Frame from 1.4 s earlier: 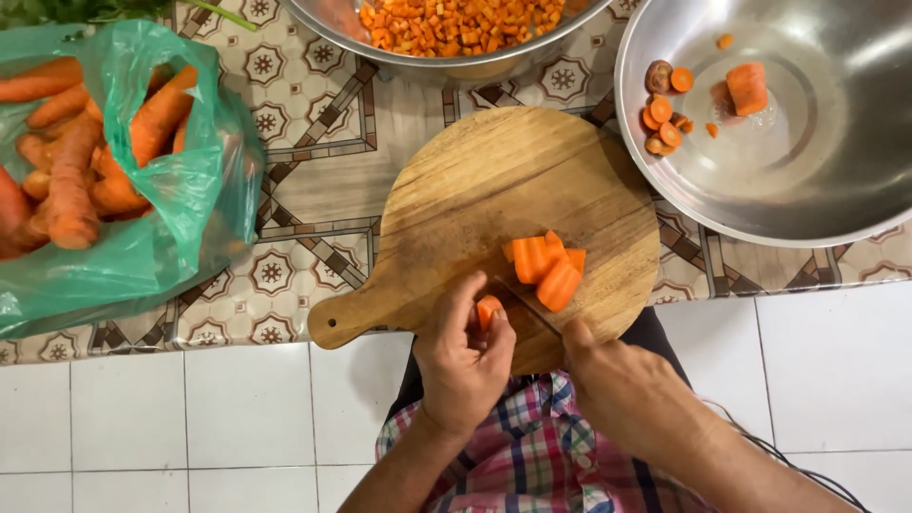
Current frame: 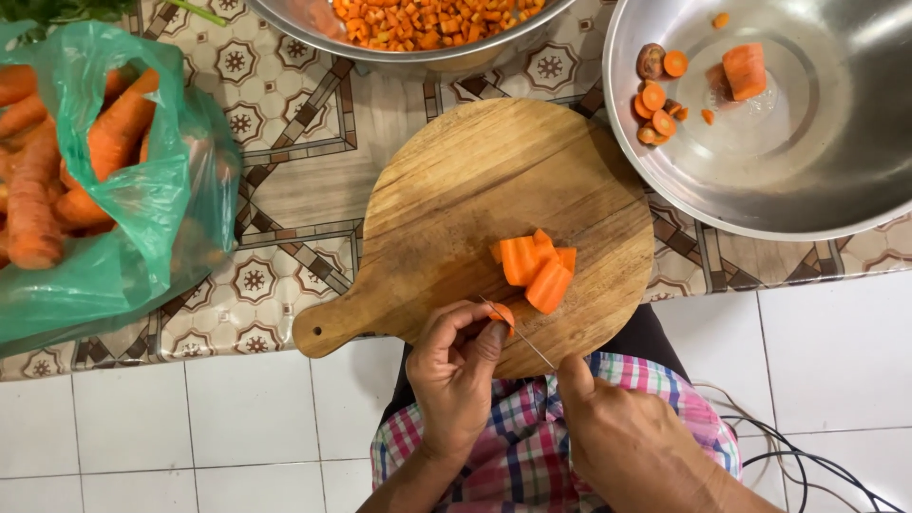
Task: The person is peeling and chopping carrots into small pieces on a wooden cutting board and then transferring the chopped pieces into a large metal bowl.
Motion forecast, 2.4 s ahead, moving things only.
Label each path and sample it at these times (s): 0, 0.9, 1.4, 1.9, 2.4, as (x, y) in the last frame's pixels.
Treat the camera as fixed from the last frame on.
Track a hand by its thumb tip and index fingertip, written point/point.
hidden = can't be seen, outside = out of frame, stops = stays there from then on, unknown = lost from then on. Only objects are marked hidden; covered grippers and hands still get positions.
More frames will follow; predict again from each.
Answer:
kitchen knife: (536, 349) (532, 351) (526, 339) (523, 336) (522, 333)
right hand: (596, 414)/(572, 391) (601, 400)/(571, 392) (583, 394)/(560, 389) (576, 382)/(555, 382) (576, 379)/(550, 370)

